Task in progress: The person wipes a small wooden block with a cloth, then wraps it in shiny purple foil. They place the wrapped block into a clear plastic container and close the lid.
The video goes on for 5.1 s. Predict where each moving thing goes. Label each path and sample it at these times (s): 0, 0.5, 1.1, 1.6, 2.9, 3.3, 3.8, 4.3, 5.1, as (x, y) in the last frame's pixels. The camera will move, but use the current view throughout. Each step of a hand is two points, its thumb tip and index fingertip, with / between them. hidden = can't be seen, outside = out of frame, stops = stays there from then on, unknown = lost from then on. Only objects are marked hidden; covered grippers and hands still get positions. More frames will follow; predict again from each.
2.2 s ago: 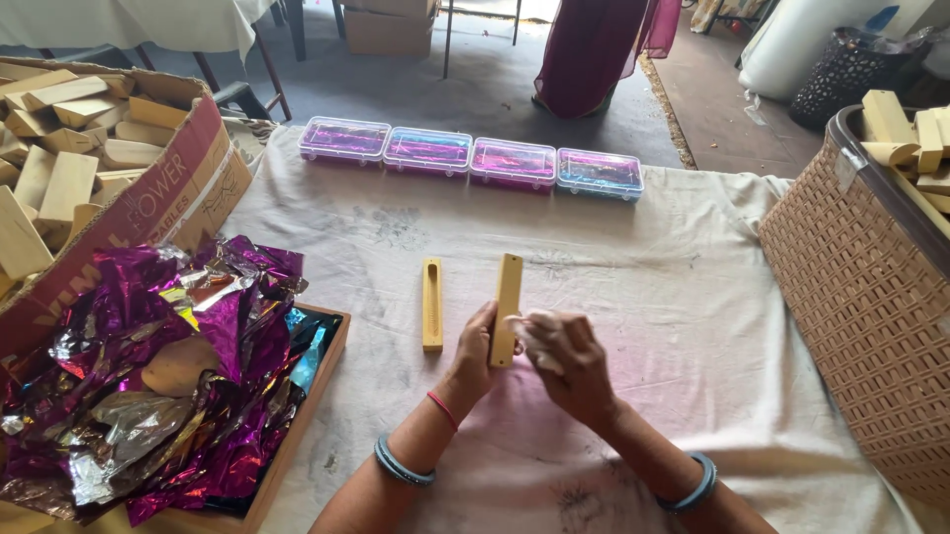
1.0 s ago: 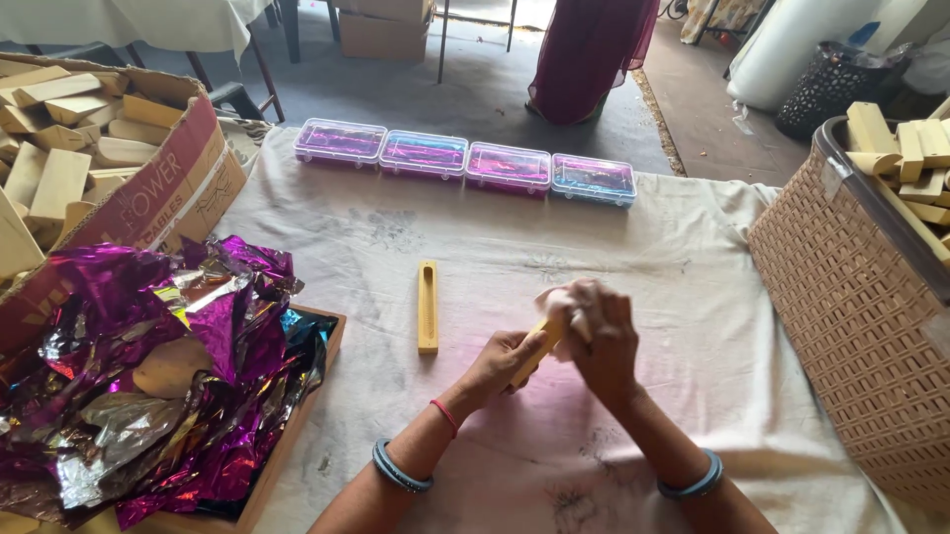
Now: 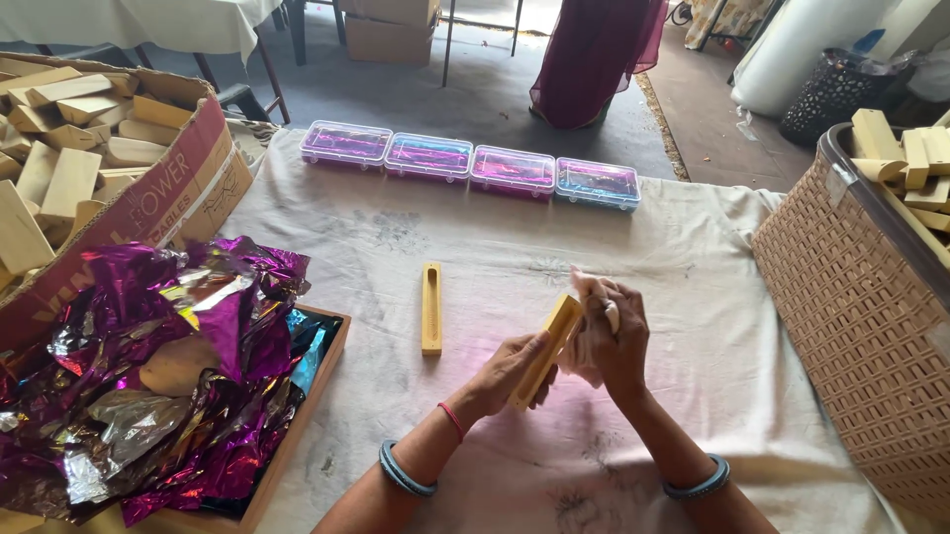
grooved wooden block: (546, 352) (522, 333) (515, 319) (505, 304) (513, 318) (530, 316) (563, 322) (548, 313) (511, 321)
grooved wooden block: (430, 309) (430, 309) (430, 309) (430, 309) (430, 309) (430, 309) (458, 283) (524, 325) (504, 325)
pale pink cloth: (589, 326) (538, 341) (527, 354) (534, 384) (582, 371) (704, 351) stops
left hand: (540, 332)/(554, 362) (512, 313)/(532, 333) (510, 306)/(526, 323) (492, 295)/(514, 302) (506, 300)/(519, 301) (527, 302)/(537, 308) (475, 287)/(444, 263) (482, 342)/(488, 288) (453, 319)/(469, 276)
right hand: (581, 307)/(584, 284) (540, 350)/(534, 326) (526, 365)/(514, 327) (523, 374)/(518, 365) (581, 333)/(599, 338) (576, 328)/(572, 307) (560, 340)/(554, 335) (559, 334)/(563, 306) (535, 343)/(531, 313)

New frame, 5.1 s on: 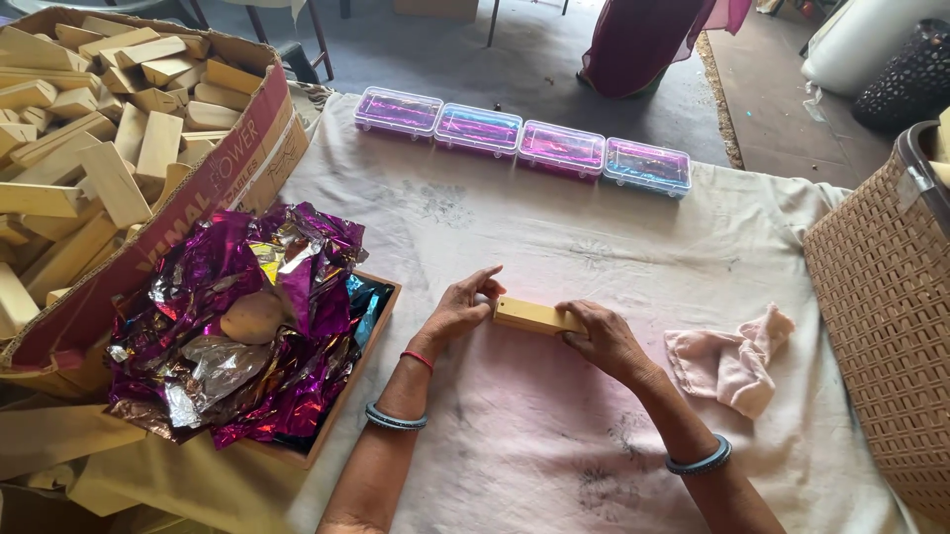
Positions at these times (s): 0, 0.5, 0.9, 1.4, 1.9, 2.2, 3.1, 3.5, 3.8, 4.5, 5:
grooved wooden block: (539, 313) (542, 314) (565, 308) (557, 309) (556, 306) (544, 299) (619, 291) (615, 292) (614, 291) (613, 302) (613, 302)
grooved wooden block: (536, 325) (539, 326) (556, 315) (551, 317) (549, 315) (538, 307) (615, 303) (612, 303) (611, 301) (610, 313) (610, 313)
left hand: (482, 306)/(501, 265) (487, 289)/(501, 265) (528, 300)/(534, 281) (542, 306)/(543, 289) (541, 305)/(540, 283) (519, 287)/(518, 276) (523, 289)/(512, 276) (520, 291)/(516, 281) (520, 293)/(517, 283) (517, 294)/(514, 282) (477, 426)/(488, 388)
right hand: (561, 336)/(559, 307) (559, 336)/(559, 307) (572, 330)/(569, 306) (568, 337)/(566, 308) (566, 337)/(562, 309) (581, 323)/(570, 298) (642, 323)/(646, 292) (638, 322)/(640, 292) (638, 320)/(639, 291) (631, 317)/(660, 280) (536, 365)/(532, 337)

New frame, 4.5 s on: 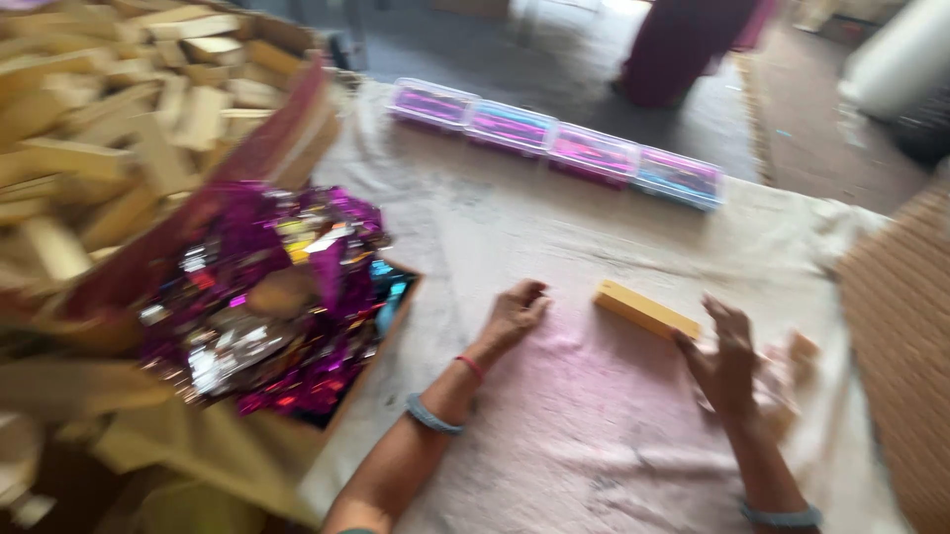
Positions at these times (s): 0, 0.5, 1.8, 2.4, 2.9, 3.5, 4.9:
purple and silver foil sheet: (232, 346) (232, 346) (329, 293) (340, 290) (320, 299) stops
left hand: (550, 299)/(547, 287) (503, 431)/(517, 393) (308, 284)/(307, 276) (319, 243)/(327, 223) (306, 270)/(306, 257) (325, 257)/(332, 230) (300, 293)/(295, 273)
right hand: (668, 335)/(703, 300) (564, 374)/(562, 345) (389, 340)/(369, 298) (393, 301)/(387, 258) (342, 280)/(333, 257) (367, 302)/(370, 292) (340, 271)/(353, 271)

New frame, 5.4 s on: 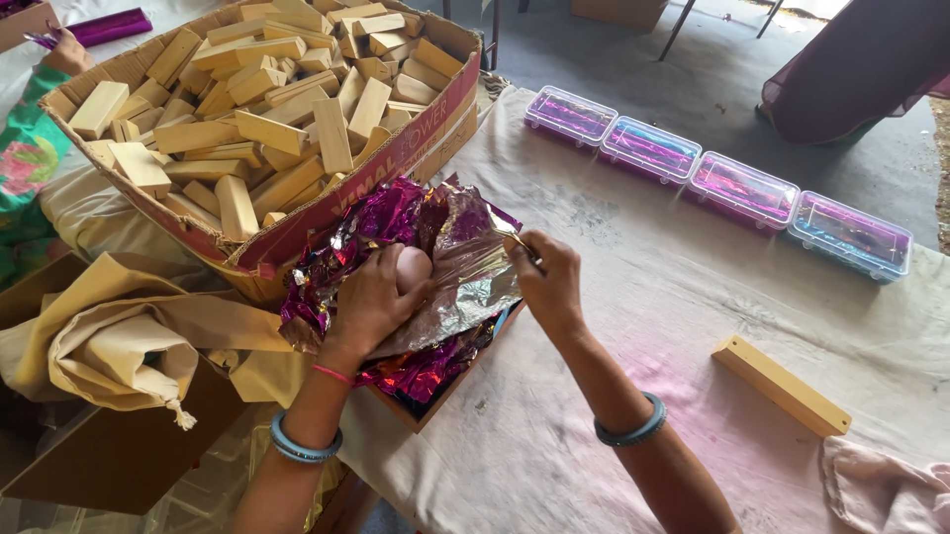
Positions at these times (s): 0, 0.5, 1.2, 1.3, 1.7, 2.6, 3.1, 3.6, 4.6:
grooved wooden block: (785, 381) (785, 381) (785, 381) (785, 381) (785, 381) (785, 381) (782, 368) (775, 375) (749, 356)
grooved wooden block: (778, 392) (778, 392) (778, 392) (778, 392) (778, 392) (778, 392) (770, 380) (764, 386) (733, 366)
purple and silver foil sheet: (460, 282) (595, 301) (647, 384) (638, 412) (642, 362) (640, 380) (643, 375) (641, 372) (695, 418)
left hand: (420, 276)/(403, 251) (433, 285)/(426, 256) (639, 349)/(640, 340) (634, 330)/(636, 335) (631, 319)/(625, 318) (674, 415)/(692, 368) (675, 433)/(688, 373) (676, 432)/(689, 374) (753, 471)/(764, 410)
right hand: (510, 246)/(510, 254) (691, 301)/(680, 308) (718, 383)/(714, 363) (722, 394)/(719, 365) (721, 403)/(714, 356) (686, 402)/(697, 364) (790, 357)/(789, 347) (772, 382)/(773, 368) (743, 377)/(751, 348)

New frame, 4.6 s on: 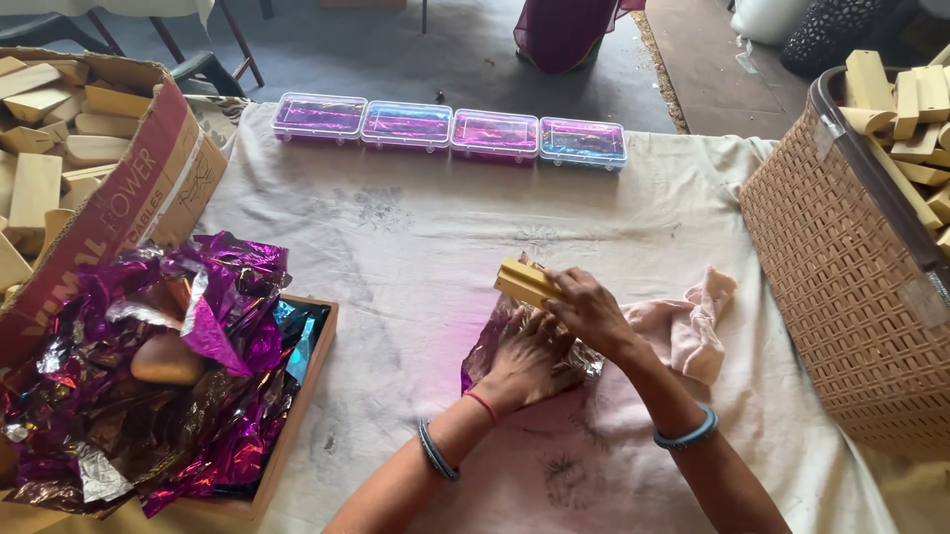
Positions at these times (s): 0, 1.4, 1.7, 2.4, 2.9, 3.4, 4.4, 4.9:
grooved wooden block: (542, 283) (565, 305) (560, 298) (558, 287) (555, 288) (551, 289) (564, 318) (562, 316)
grooved wooden block: (536, 297) (561, 318) (555, 309) (556, 300) hidden hidden (563, 329) (561, 328)
purple and silver foil sheet: (530, 353) (540, 344) (542, 329) (545, 331) (552, 285) (552, 304) (555, 340) (559, 343)
left hand: (583, 374)/(576, 320) (531, 318)/(536, 277) (528, 316)/(535, 280) (533, 309)/(529, 261) (531, 300)/(519, 243) (526, 300)/(520, 274) (507, 319)/(519, 300) (510, 319)/(518, 299)
right hand: (550, 301)/(549, 274) (594, 300)/(598, 286) (592, 302)/(592, 297) (587, 288)/(582, 284) (590, 293)/(590, 287) (581, 313)/(586, 291) (590, 391)/(576, 388) (595, 326)/(596, 299)

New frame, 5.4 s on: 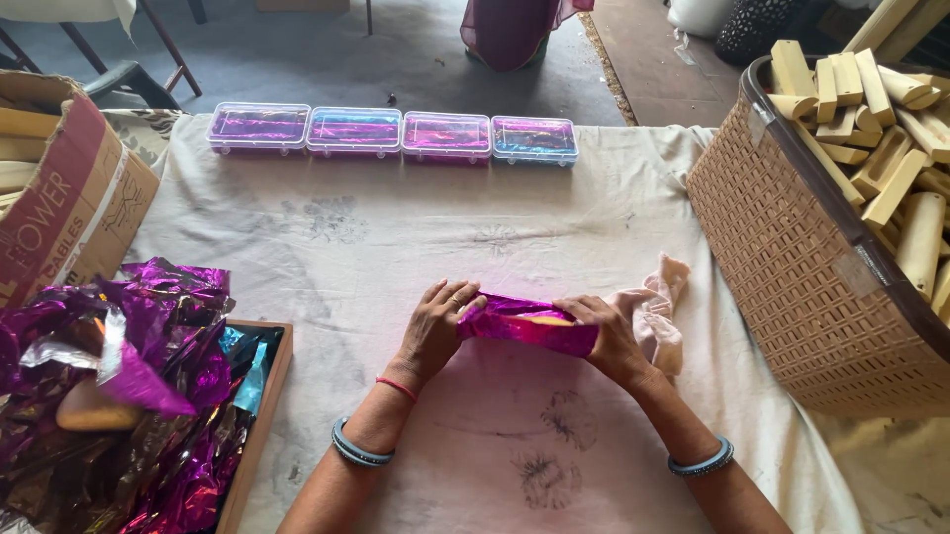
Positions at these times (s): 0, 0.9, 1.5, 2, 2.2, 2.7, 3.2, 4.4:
left hand: (474, 317)/(483, 297) (466, 317)/(482, 299) (447, 338)/(466, 327) (466, 308)/(469, 287) (522, 322)/(518, 317) (502, 308)/(496, 311) (502, 316)/(496, 295) (478, 311)/(486, 290)
right hand: (549, 337)/(557, 301) (555, 340)/(564, 327) (556, 323)/(565, 313) (554, 324)/(556, 306) (554, 326)/(556, 303) (555, 325)/(557, 300) (557, 322)/(556, 301) (547, 326)/(542, 298)

